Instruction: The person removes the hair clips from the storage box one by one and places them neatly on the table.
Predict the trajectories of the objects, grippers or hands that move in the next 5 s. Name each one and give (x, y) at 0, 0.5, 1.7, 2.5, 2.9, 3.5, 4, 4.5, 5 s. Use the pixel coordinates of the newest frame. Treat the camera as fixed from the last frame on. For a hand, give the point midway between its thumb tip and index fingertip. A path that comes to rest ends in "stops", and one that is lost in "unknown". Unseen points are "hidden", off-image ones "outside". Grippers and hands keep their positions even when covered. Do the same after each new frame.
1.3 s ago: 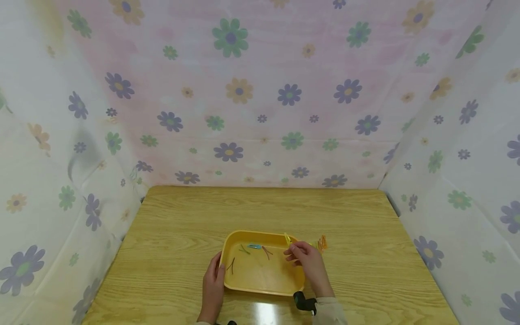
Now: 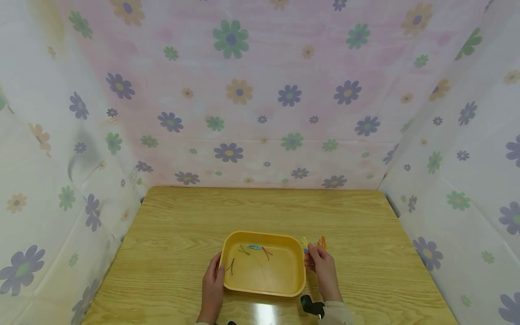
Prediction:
yellow hair clip: (306, 243) (310, 245) (332, 248) (328, 251) (326, 252) stops
right hand: (313, 250) (318, 252) (340, 253) (335, 255) (334, 257) (330, 261) (330, 262) (334, 261) (335, 260)

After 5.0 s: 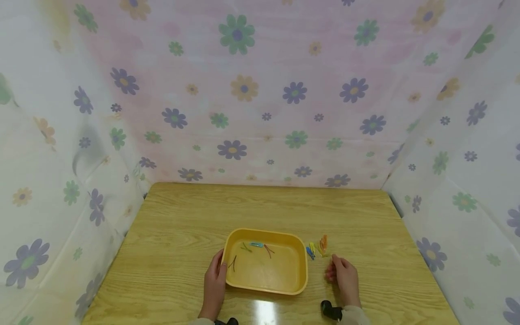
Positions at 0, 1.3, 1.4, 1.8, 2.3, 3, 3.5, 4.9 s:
right hand: (338, 259) (296, 256) (293, 258) (275, 266) (258, 275) (247, 266) (245, 262) (237, 262)

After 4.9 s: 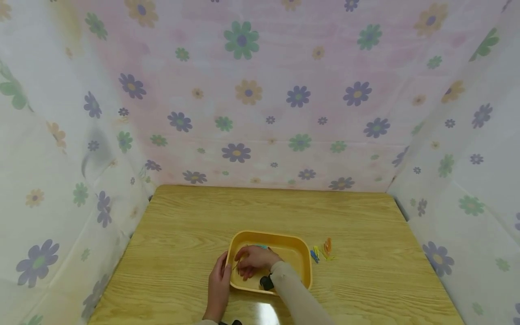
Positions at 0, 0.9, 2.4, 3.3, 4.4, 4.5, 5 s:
dark red hair clip: (237, 265) (243, 262) (252, 248) (279, 250) (309, 249) (311, 250) (317, 257)
right hand: (241, 265) (250, 263) (263, 256) (288, 259) (316, 257) (318, 259) (325, 266)

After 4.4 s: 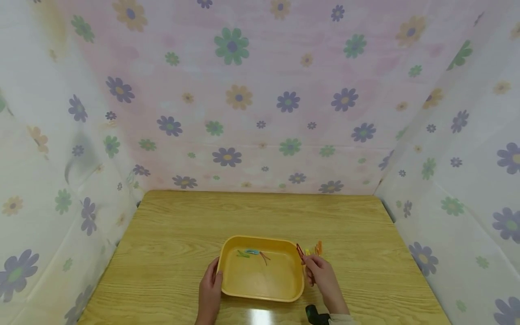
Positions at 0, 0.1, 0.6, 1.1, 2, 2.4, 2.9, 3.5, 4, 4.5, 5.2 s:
dark red hair clip: (301, 252) (302, 253) (308, 259) (313, 265) (316, 269) stops
right hand: (307, 260) (309, 262) (316, 268) (320, 273) (321, 280) (321, 280) (321, 282) (323, 279) (325, 278) stops

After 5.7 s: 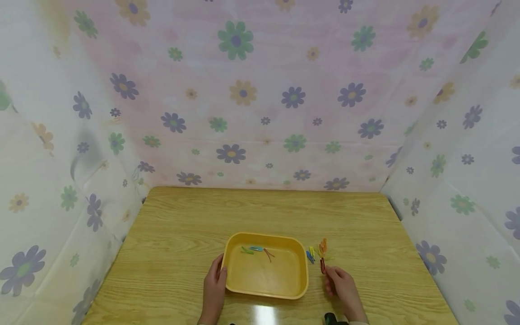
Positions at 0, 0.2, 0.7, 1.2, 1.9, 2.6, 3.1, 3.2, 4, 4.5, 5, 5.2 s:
right hand: (330, 271) (327, 269) (321, 261) (308, 257) (296, 252) (284, 248) (277, 247) (276, 247) (274, 250) (272, 253) (272, 258) (271, 259)

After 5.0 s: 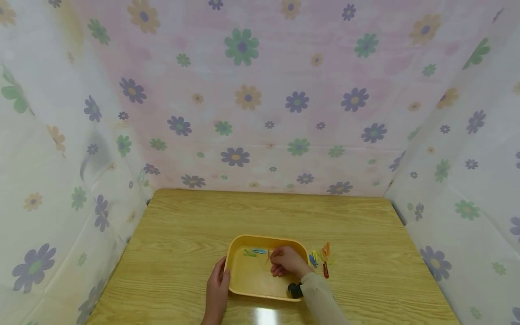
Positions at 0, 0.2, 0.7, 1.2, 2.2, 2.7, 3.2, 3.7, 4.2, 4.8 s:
pink hair clip: (269, 256) (268, 257) (266, 258) (270, 258) (274, 254) (277, 250) (280, 247) (288, 247) (299, 250) (318, 253)
right hand: (275, 261) (274, 262) (274, 264) (276, 264) (283, 262) (284, 256) (287, 255) (295, 256) (307, 258) (325, 262)

